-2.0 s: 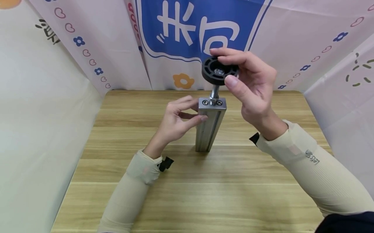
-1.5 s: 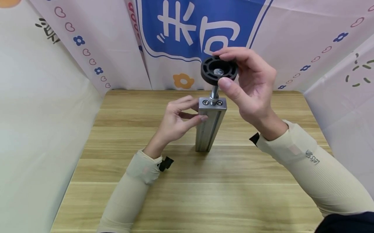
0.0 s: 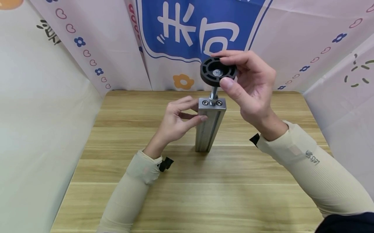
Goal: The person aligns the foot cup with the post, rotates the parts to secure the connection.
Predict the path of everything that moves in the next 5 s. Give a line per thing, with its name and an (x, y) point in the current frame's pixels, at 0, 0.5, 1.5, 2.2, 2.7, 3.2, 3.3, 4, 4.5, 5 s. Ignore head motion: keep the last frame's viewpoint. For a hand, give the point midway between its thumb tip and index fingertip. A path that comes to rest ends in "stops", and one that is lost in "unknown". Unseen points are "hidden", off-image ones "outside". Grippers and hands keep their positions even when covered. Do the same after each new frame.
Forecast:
right hand: (217, 71) (213, 71) (220, 72) (217, 70) (211, 74) (217, 67) (217, 67) (217, 68) (209, 71) (217, 66)

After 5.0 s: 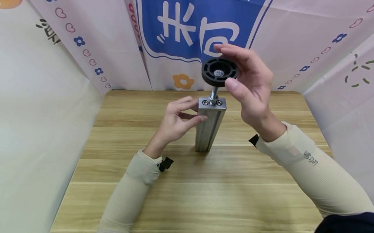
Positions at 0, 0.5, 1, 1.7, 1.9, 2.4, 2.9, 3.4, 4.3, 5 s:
right hand: (218, 66) (217, 69) (211, 71) (220, 72) (219, 72) (216, 70) (211, 75) (218, 71) (211, 71) (221, 66)

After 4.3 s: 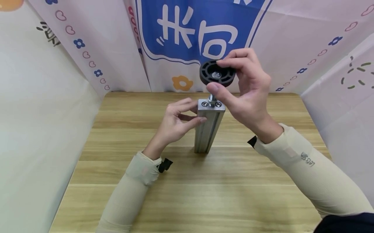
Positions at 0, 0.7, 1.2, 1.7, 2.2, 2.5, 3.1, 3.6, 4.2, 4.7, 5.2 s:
right hand: (210, 73) (220, 69) (215, 68) (210, 75) (218, 73) (214, 72) (216, 71) (219, 74) (212, 77) (220, 75) (216, 70)

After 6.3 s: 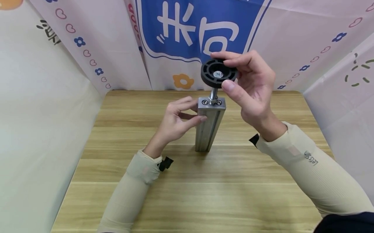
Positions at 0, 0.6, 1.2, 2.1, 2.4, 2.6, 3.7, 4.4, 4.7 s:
right hand: (220, 73) (210, 74) (218, 71) (207, 71) (207, 73) (214, 72) (209, 72) (218, 66) (216, 65)

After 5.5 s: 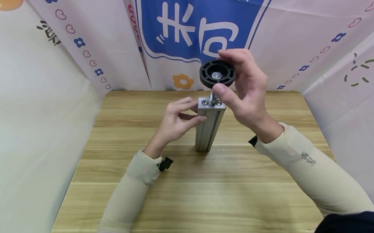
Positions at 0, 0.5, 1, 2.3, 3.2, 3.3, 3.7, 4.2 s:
right hand: (211, 68) (215, 67) (211, 68) (218, 65) (218, 62) (219, 63) (219, 65) (208, 66)

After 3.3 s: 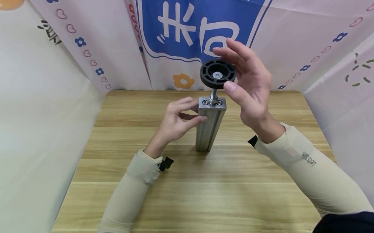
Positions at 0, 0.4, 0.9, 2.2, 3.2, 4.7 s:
right hand: (221, 63) (220, 64) (209, 66) (213, 63) (217, 63) (217, 63)

